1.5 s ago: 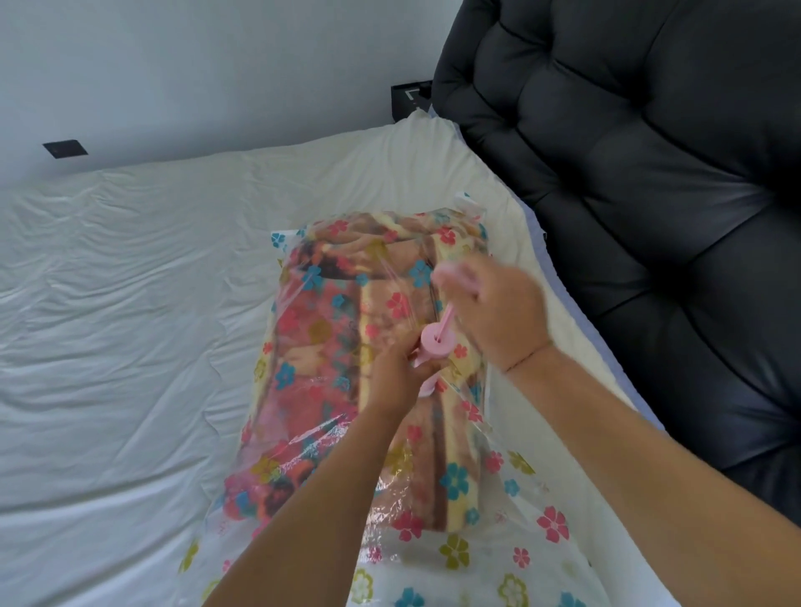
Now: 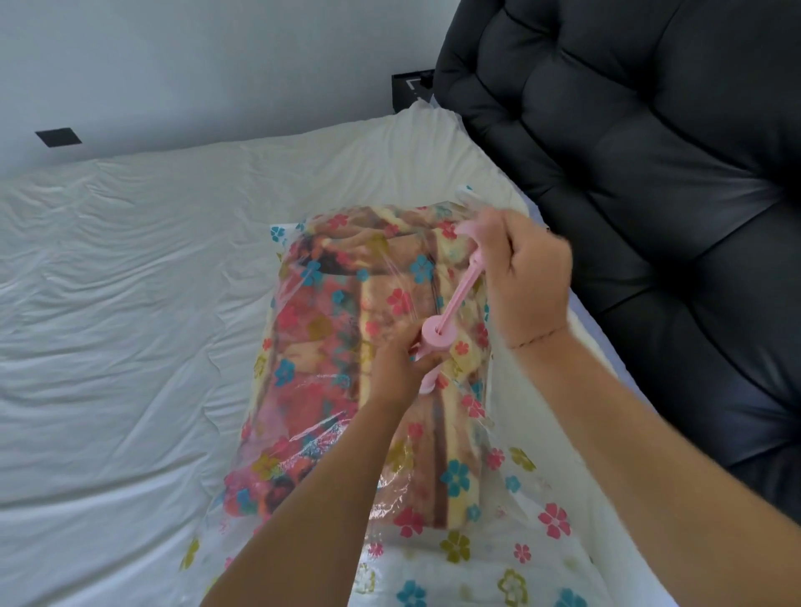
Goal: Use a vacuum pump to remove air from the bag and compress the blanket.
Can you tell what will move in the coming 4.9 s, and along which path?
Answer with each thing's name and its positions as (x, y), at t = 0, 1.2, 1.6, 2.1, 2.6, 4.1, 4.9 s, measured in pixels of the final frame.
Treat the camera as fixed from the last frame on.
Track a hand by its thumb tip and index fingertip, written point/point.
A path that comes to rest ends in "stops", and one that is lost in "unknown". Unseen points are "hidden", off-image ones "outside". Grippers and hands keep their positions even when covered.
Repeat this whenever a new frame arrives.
left hand: (445, 357)/(435, 324) (443, 368)/(436, 342) (449, 366)/(439, 335) (441, 361)/(437, 330) (434, 356)/(429, 323) (435, 354)/(430, 321) (445, 361)/(435, 326)
right hand: (477, 213)/(465, 242) (409, 303)/(430, 317) (420, 311)/(434, 318) (427, 283)/(438, 288) (446, 232)/(446, 241) (429, 240)/(433, 262) (463, 268)/(449, 282)

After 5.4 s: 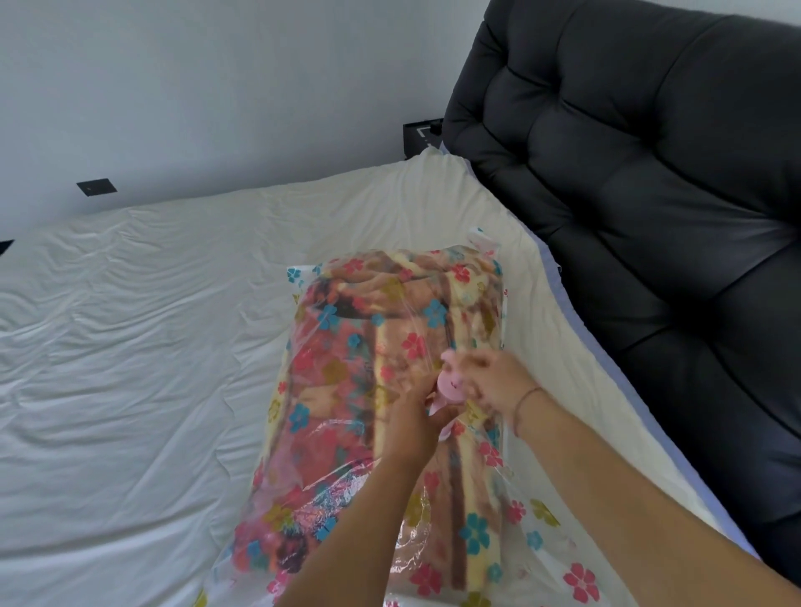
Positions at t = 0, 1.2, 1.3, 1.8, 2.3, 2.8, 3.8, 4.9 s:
pink hand vacuum pump: (452, 384) (463, 393) (468, 397) (455, 389) (454, 391) (449, 394) (449, 386) (449, 385)
left hand: (462, 408)/(457, 375) (481, 410)/(471, 386) (481, 408)/(470, 385) (469, 403)/(458, 382) (470, 410)/(462, 385) (469, 407)/(461, 382) (466, 401)/(460, 378) (465, 401)/(455, 378)
right hand: (443, 343)/(443, 362) (458, 351)/(459, 374) (463, 343)/(464, 371) (470, 310)/(459, 331) (444, 353)/(450, 381) (432, 364)/(431, 377) (453, 323)/(446, 339) (449, 318)/(441, 331)

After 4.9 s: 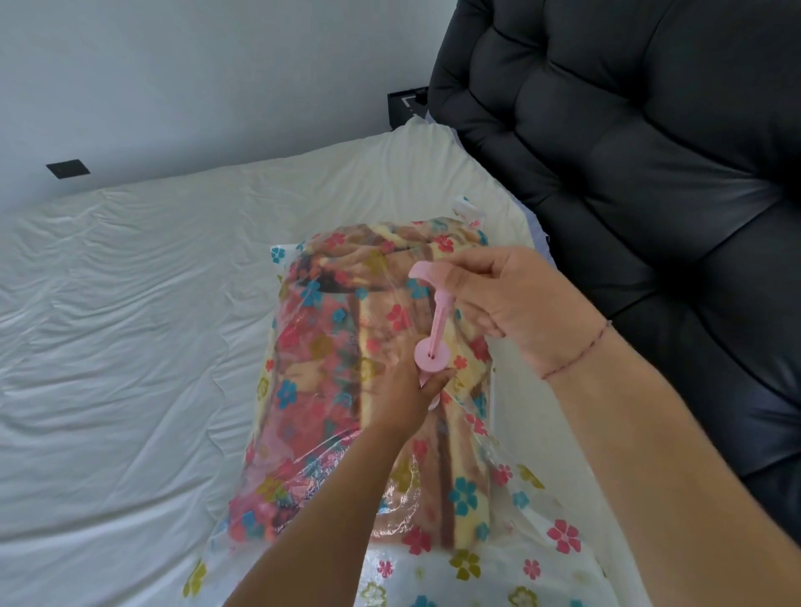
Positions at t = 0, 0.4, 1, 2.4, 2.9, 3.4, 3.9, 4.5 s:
right hand: (429, 284)/(421, 299) (433, 275)/(424, 296) (420, 307)/(426, 335) (423, 326)/(423, 346) (437, 303)/(427, 315) (447, 274)/(436, 287) (414, 335)/(419, 356) (443, 295)/(435, 313)

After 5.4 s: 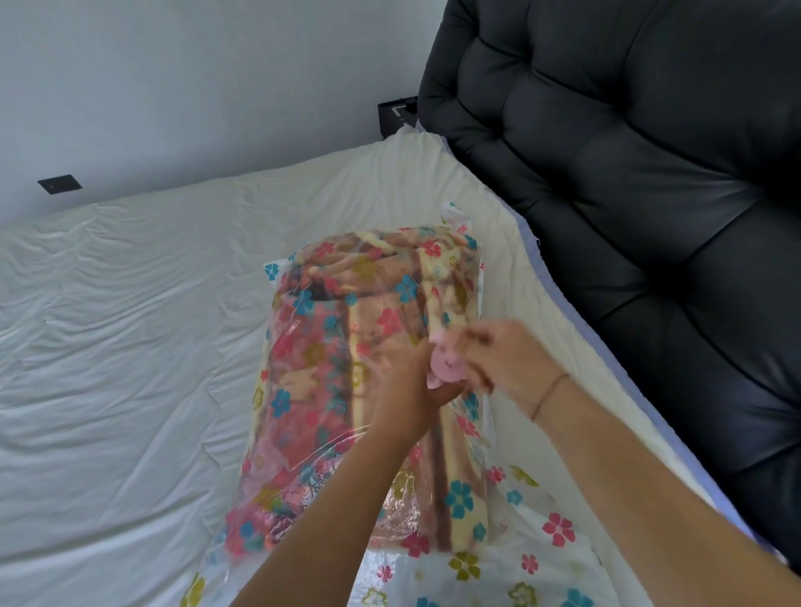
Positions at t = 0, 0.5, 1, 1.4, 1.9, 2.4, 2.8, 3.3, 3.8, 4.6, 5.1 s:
pink hand vacuum pump: (447, 363) (432, 369) (427, 367) (427, 367) (430, 383) (429, 370) (433, 364) (437, 360) (436, 370) (431, 372) (431, 362)
left hand: (465, 384)/(453, 359) (455, 388)/(443, 363) (445, 390)/(437, 367) (449, 388)/(442, 360) (452, 395)/(443, 377) (448, 391)/(442, 368) (452, 386)/(442, 358) (455, 384)/(445, 353) (459, 385)/(448, 356) (453, 386)/(444, 358) (449, 382)/(440, 355)
right hand: (432, 333)/(433, 348) (426, 317)/(423, 337) (424, 304)/(423, 320) (426, 308)/(425, 323) (407, 361)/(415, 379) (413, 331)/(413, 344) (424, 308)/(425, 330) (428, 296)/(428, 317) (414, 330)/(420, 352) (411, 329)/(418, 348) (435, 275)/(436, 298)

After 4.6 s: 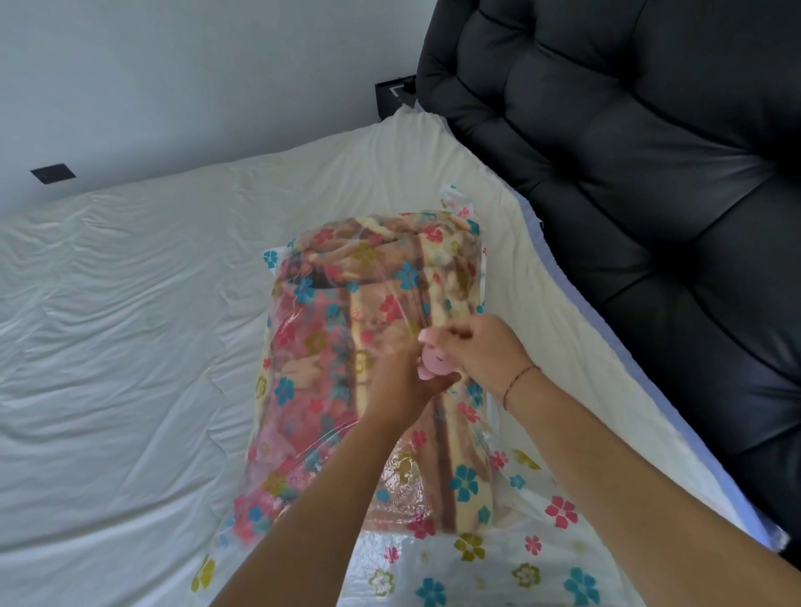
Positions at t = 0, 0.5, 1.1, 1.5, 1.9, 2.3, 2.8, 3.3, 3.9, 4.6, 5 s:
right hand: (414, 314)/(421, 334) (438, 258)/(438, 282) (417, 341)/(427, 352) (413, 344)/(421, 354) (415, 335)/(421, 345) (411, 334)/(420, 348) (428, 298)/(426, 287) (448, 265)/(441, 257) (423, 336)/(414, 326) (435, 295)/(426, 286) (437, 286)/(423, 275)

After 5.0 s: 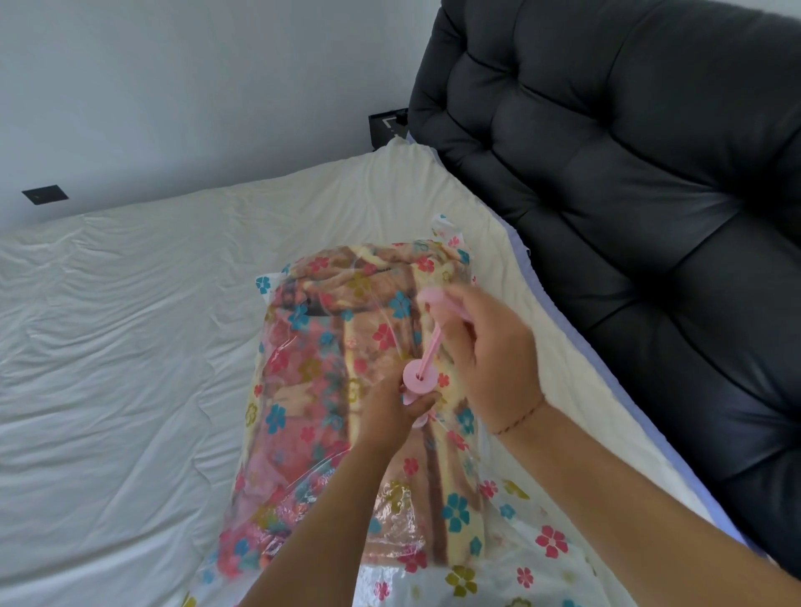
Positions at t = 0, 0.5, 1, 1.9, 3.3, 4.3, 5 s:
right hand: (429, 316)/(416, 305) (416, 358)/(402, 351) (423, 339)/(409, 334) (434, 272)/(425, 268) (413, 364)/(411, 367) (440, 289)/(436, 301) (427, 303)/(427, 315)

